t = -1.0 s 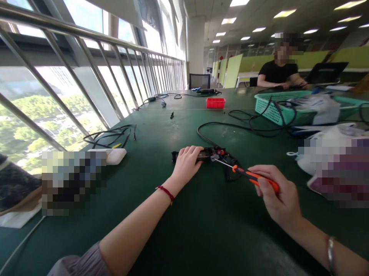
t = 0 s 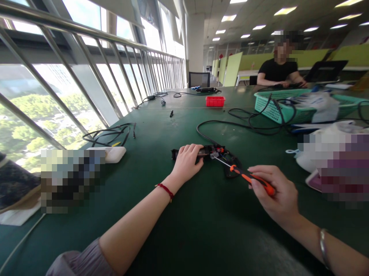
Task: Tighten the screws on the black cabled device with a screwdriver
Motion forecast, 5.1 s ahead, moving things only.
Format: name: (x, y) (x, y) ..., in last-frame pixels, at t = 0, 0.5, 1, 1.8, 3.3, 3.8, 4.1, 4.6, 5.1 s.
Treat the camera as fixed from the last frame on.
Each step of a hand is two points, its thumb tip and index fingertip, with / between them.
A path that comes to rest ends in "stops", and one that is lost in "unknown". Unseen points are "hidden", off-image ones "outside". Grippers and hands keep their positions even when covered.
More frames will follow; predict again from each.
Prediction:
orange and black screwdriver: (243, 174) (243, 174) (242, 173) (241, 173) (244, 168) stops
right hand: (252, 180)/(251, 173) (250, 179)/(249, 174) (249, 179)/(250, 173) (249, 180)/(252, 171) (252, 177)/(252, 167) (257, 176)/(260, 165) (256, 177)/(257, 167) (256, 176)/(259, 166) (256, 177)/(256, 166)

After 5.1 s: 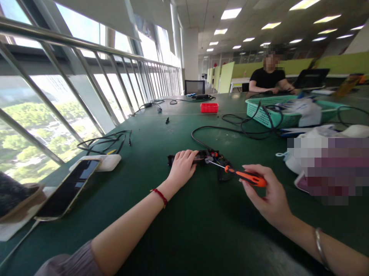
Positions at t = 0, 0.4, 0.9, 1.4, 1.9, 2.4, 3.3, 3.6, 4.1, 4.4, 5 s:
orange and black screwdriver: (236, 172) (235, 176) (236, 177) (244, 174) (244, 174) (242, 172) (241, 170) (240, 173) (241, 174) (240, 168) (240, 169)
right hand: (245, 181)/(244, 171) (242, 182)/(241, 173) (243, 182)/(239, 179) (254, 174)/(249, 177) (254, 172)/(248, 176) (256, 172)/(247, 167) (254, 174)/(255, 166) (251, 175)/(250, 168) (250, 175)/(249, 169) (252, 176)/(256, 165) (251, 176)/(255, 167)

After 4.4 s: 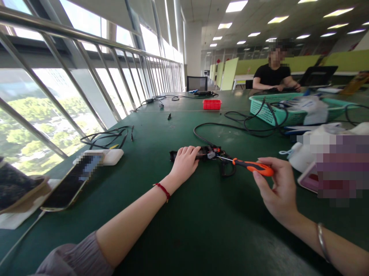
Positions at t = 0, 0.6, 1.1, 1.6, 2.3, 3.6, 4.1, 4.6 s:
orange and black screwdriver: (243, 164) (243, 165) (242, 166) (242, 168) (243, 171) (229, 182) (218, 189) (229, 191)
black cabled device: (201, 153) (201, 154) (200, 154) (201, 154) (201, 153) (201, 153) (200, 154) (157, 151)
left hand: (196, 159)/(200, 149) (196, 159)/(200, 149) (196, 159)/(200, 148) (196, 159)/(200, 149) (196, 159)/(200, 149) (200, 157)/(200, 149) (198, 160)/(198, 152) (157, 156)/(153, 153)
right hand: (255, 172)/(260, 162) (254, 172)/(258, 163) (252, 173)/(256, 164) (250, 174)/(253, 167) (252, 173)/(250, 167) (246, 176)/(240, 169) (232, 194)/(221, 185) (237, 199)/(230, 192)

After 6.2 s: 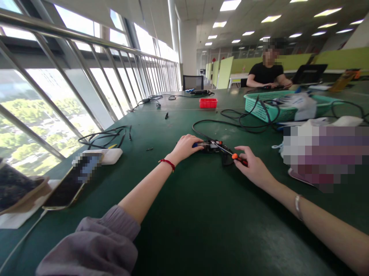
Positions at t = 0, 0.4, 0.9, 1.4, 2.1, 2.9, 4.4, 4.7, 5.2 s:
orange and black screwdriver: (236, 157) (227, 154) (224, 145) (225, 144) (225, 152) (223, 156) stops
black cabled device: (205, 146) (200, 146) (200, 145) (200, 146) (201, 148) stops
left hand: (204, 147)/(203, 142) (159, 139)/(160, 139) (149, 150)/(154, 150) (175, 169)/(181, 171) (200, 168)/(204, 169) (200, 152)/(204, 153) (198, 167)/(200, 167) (200, 160)/(202, 161) (205, 159)/(208, 159)
right hand: (234, 161)/(234, 150) (219, 158)/(224, 139) (217, 150)/(217, 139) (219, 149)/(219, 149) (219, 154)/(218, 155) (218, 159)/(216, 161) (222, 161)/(217, 160) stops

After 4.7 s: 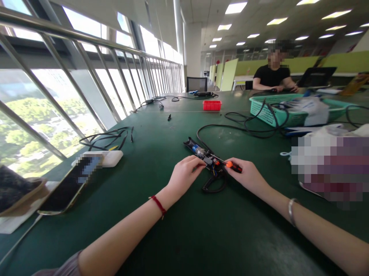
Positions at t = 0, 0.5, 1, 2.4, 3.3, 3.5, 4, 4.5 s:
orange and black screwdriver: (229, 164) (229, 164) (237, 166) (255, 179) stops
black cabled device: (204, 156) (204, 155) (203, 155) (201, 162) (201, 163) (201, 162) stops
left hand: (203, 166)/(206, 167) (209, 165)/(212, 165) (205, 169)/(211, 165) (209, 171)/(200, 160) stops
right hand: (227, 168)/(224, 168) (226, 168)/(223, 167) (242, 179)/(241, 171) (260, 186)/(257, 180) (268, 183)/(258, 176) (269, 182)/(260, 175) (272, 180)/(266, 175) (271, 184)/(265, 176)

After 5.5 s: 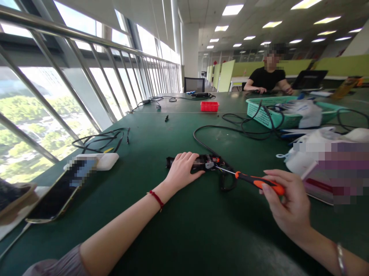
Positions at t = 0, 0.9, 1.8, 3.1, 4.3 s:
right hand: (264, 185)/(263, 179) (260, 190)/(260, 180) (258, 189)/(257, 183) (261, 190)/(262, 181) (258, 189)/(258, 184)

